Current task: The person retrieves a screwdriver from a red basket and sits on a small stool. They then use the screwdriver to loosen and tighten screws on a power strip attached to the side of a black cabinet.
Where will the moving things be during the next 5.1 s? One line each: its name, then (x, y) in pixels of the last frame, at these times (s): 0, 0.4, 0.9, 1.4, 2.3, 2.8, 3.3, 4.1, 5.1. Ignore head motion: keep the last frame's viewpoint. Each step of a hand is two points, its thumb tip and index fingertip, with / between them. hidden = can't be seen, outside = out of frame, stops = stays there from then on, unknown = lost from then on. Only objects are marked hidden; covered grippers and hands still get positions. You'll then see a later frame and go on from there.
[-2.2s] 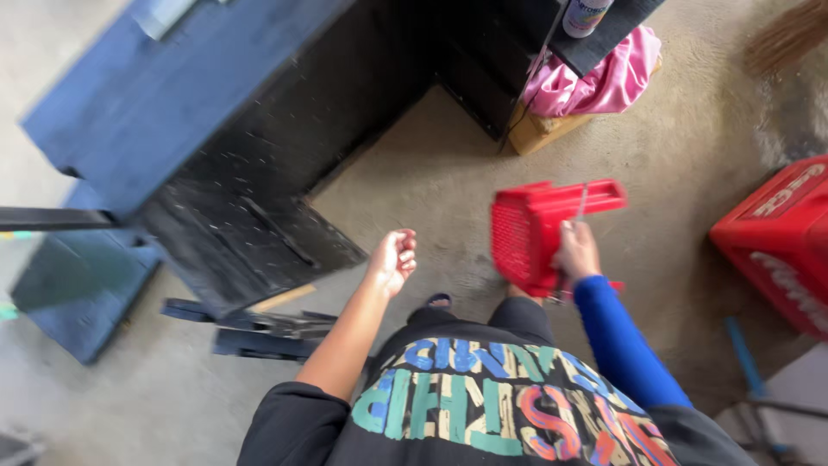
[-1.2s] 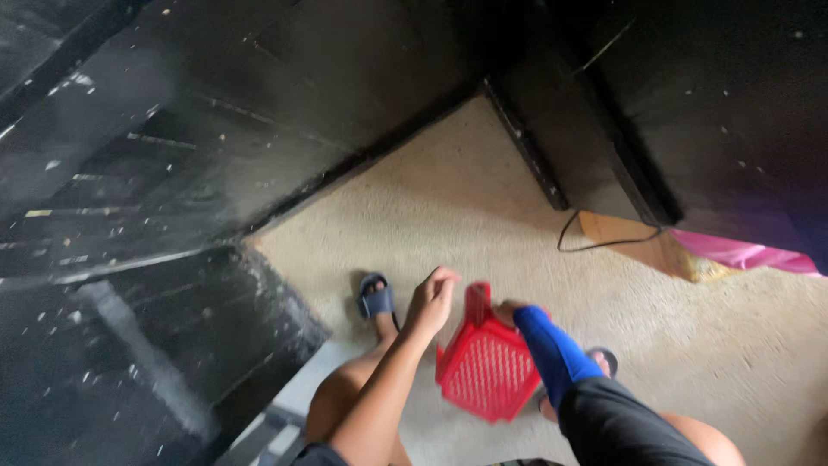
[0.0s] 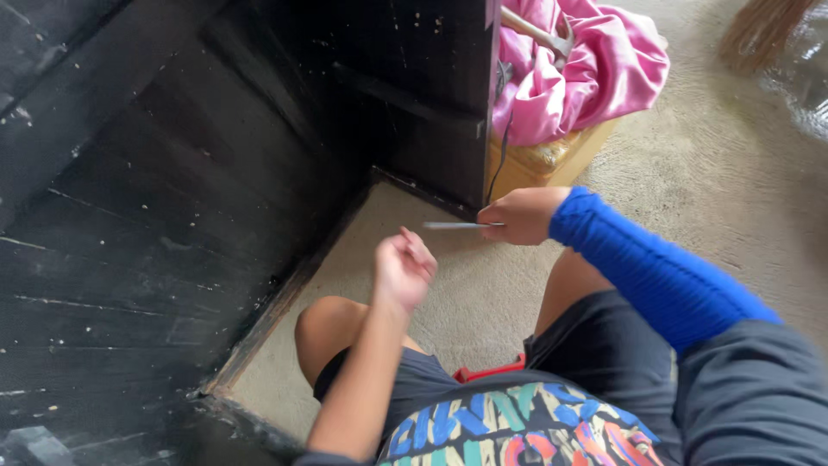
clear-handled screwdriver: (481, 225) (555, 168) (545, 39) (534, 46) (508, 34) (501, 33) (503, 36) (503, 65) (503, 65)
dark gray power strip: (498, 78) (498, 78) (498, 78) (494, 71) (488, 60) (492, 94) (471, 98) (580, 159) (670, 141)
left hand: (406, 235)/(404, 231) (423, 223)/(431, 229) (433, 164)/(441, 172) (453, 138)/(459, 146) (443, 125)/(449, 132) (463, 122)/(453, 121) (447, 112)/(444, 118) (558, 140)/(559, 137) (605, 104)/(607, 115)
right hand: (480, 236)/(486, 235) (574, 197)/(570, 176) (517, 53)/(524, 30) (467, 60)/(505, 48) (486, 25)/(483, 9) (480, 59)/(483, 41) (453, 80)/(476, 75) (563, 133)/(579, 108) (618, 157)/(661, 119)

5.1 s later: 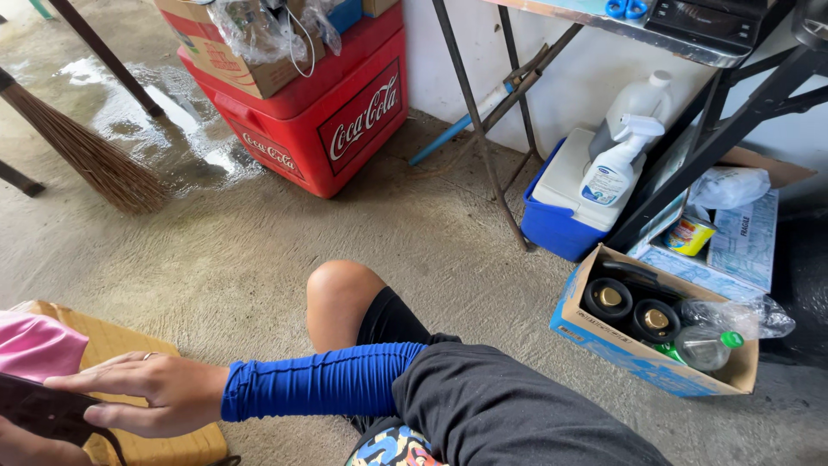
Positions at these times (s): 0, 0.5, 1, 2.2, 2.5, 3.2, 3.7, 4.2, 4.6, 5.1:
dark gray power strip: (45, 409) (58, 418) hidden outside outside outside outside outside outside outside
pink satin cloth: (36, 346) (36, 346) (36, 346) (36, 346) (36, 346) outside outside outside stops
right hand: (77, 425)/(45, 383) (100, 448)/(49, 407) (175, 417)/(172, 396) outside outside outside outside outside outside outside

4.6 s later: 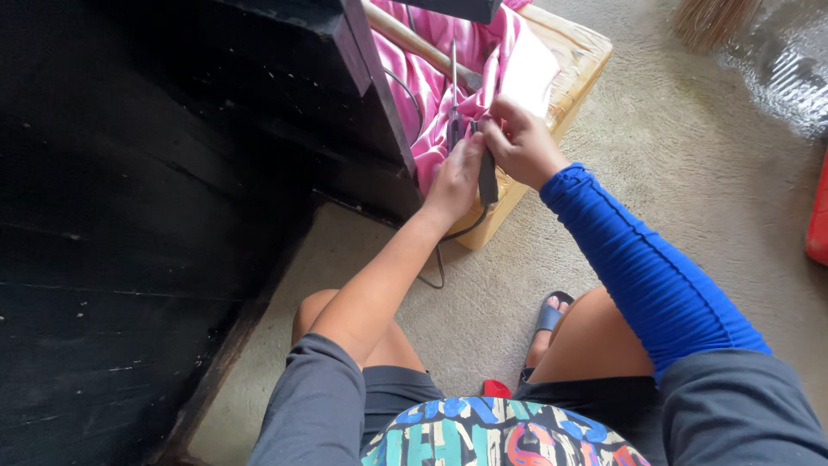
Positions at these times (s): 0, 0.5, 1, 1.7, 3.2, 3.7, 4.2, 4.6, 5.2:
dark gray power strip: (485, 168) (474, 167) (448, 145) (393, 170) (355, 203) (345, 203) (339, 208) (346, 227) (373, 142)
left hand: (480, 138)/(481, 140) (450, 124)/(480, 133) (428, 114)/(465, 117) (369, 140)/(414, 156) (315, 185)/(362, 177) (310, 187)/(355, 183) (322, 200)/(357, 196) (358, 257)/(350, 209) (287, 176)/(292, 181)
right hand: (483, 123)/(481, 117) (475, 137)/(482, 136) (457, 156)/(468, 159) (460, 141)/(470, 145) (363, 201)/(356, 193) (360, 200)/(354, 192) (358, 205)/(351, 163) (368, 207)/(358, 197) (385, 150)/(401, 123)

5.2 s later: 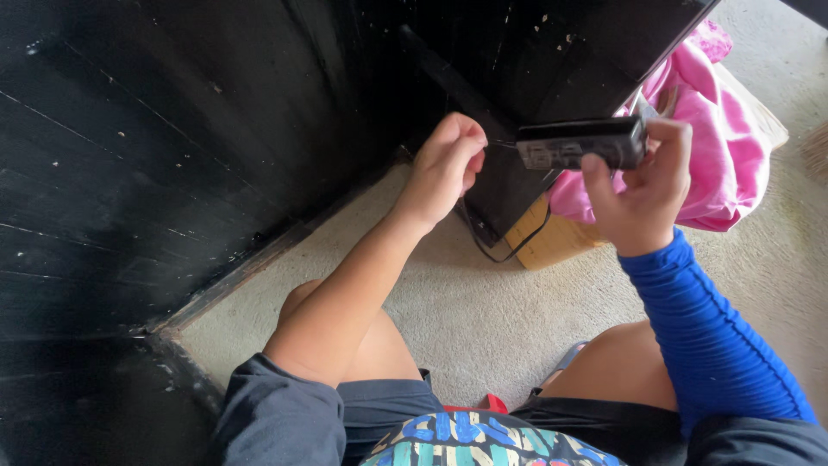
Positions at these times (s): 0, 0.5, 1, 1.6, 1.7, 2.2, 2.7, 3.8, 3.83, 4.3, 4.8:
clear-handled screwdriver: (642, 106) (642, 106) (642, 106) (642, 106) (642, 106) (642, 106) (618, 145) (553, 284) (541, 285) (506, 280) (504, 277)
dark gray power strip: (581, 144) (575, 145) (519, 148) (483, 115) (476, 111) (463, 110) (475, 107) (519, 121) (519, 119) (515, 120) (513, 116)
left hand: (491, 138)/(484, 144) (532, 185)/(484, 147) (506, 181)/(492, 131) (475, 146)/(456, 101) (467, 144)/(447, 101) (457, 144)/(439, 104) (467, 141)/(450, 96) (483, 136)/(500, 78) (483, 135)/(499, 77) (479, 135)/(493, 78) (480, 135)/(489, 79)
right hand: (588, 156)/(627, 139) (598, 146)/(610, 133) (594, 155)/(589, 151) (565, 153)/(588, 109) (548, 143)/(563, 110) (548, 142)/(560, 137) (606, 143)/(615, 157) (555, 308)/(544, 268) (545, 311)/(535, 267) (514, 299)/(500, 267) (508, 297)/(503, 262)

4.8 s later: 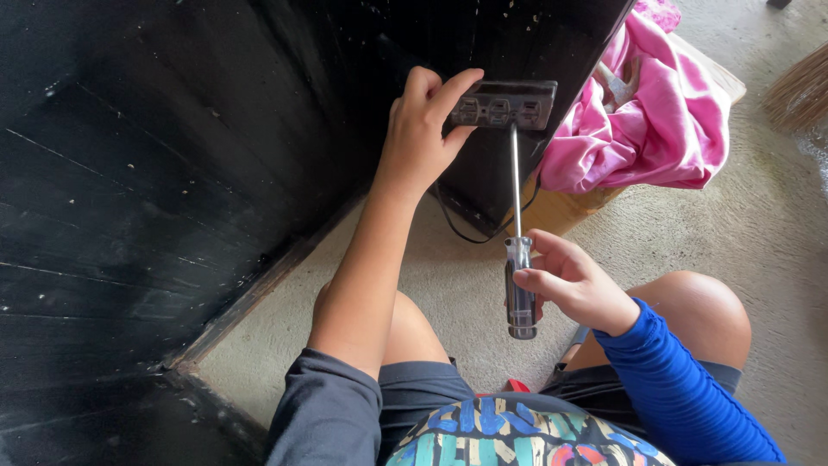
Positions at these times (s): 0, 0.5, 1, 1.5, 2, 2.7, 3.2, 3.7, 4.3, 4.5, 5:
clear-handled screwdriver: (519, 246) (617, 158) (541, 119) (537, 167) (580, 154) (625, 126) (619, 133) (572, 106) (628, 109) (621, 96) (617, 71)
dark gray power strip: (502, 105) (507, 118) (506, 99) (513, 102) (537, 105) (540, 92) (535, 93) (518, 76) (543, 79) (533, 85) (519, 136)
left hand: (473, 128)/(476, 74) (477, 135)/(488, 81) (475, 109)/(466, 52) (488, 108)/(496, 117) (537, 109)/(528, 116) (529, 94)/(521, 106) (507, 85)/(510, 106) (516, 53)/(500, 85) (537, 71)/(516, 102) (536, 90)/(515, 111) (525, 129)/(510, 110)
right hand: (521, 275)/(510, 244) (564, 171)/(588, 141) (515, 118)/(550, 100) (523, 128)/(555, 113) (544, 129)/(585, 113) (550, 115)/(600, 87) (542, 116)/(585, 96) (519, 100)/(559, 74) (559, 122)/(584, 101) (562, 102)/(577, 99) (562, 106)/(559, 111)

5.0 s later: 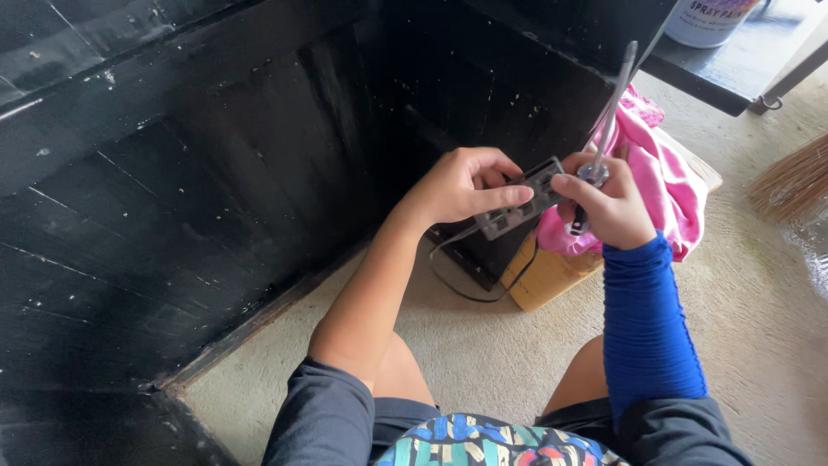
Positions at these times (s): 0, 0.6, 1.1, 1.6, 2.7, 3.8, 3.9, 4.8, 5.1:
clear-handled screwdriver: (599, 155) (572, 173) (543, 183) (593, 161) (600, 166) (612, 168) (612, 170) (616, 171) (623, 174)
dark gray power strip: (520, 198) (509, 221) (478, 139) (508, 133) (517, 130) (509, 127) stops
left hand: (525, 193)/(514, 177) (523, 206)/(519, 202) (459, 128)/(466, 139) (484, 122)/(495, 143) (492, 122)/(506, 137) (484, 120)/(497, 139) (482, 121)/(496, 139) (483, 121)/(496, 137) (478, 116)/(492, 131)
right hand: (557, 178)/(555, 182) (542, 181)/(536, 195) (520, 199)/(510, 182) (562, 163)/(572, 166) (578, 164)/(588, 155) (589, 162)/(598, 155) (589, 162)/(597, 155) (595, 159)/(601, 162) (600, 158)/(606, 160)

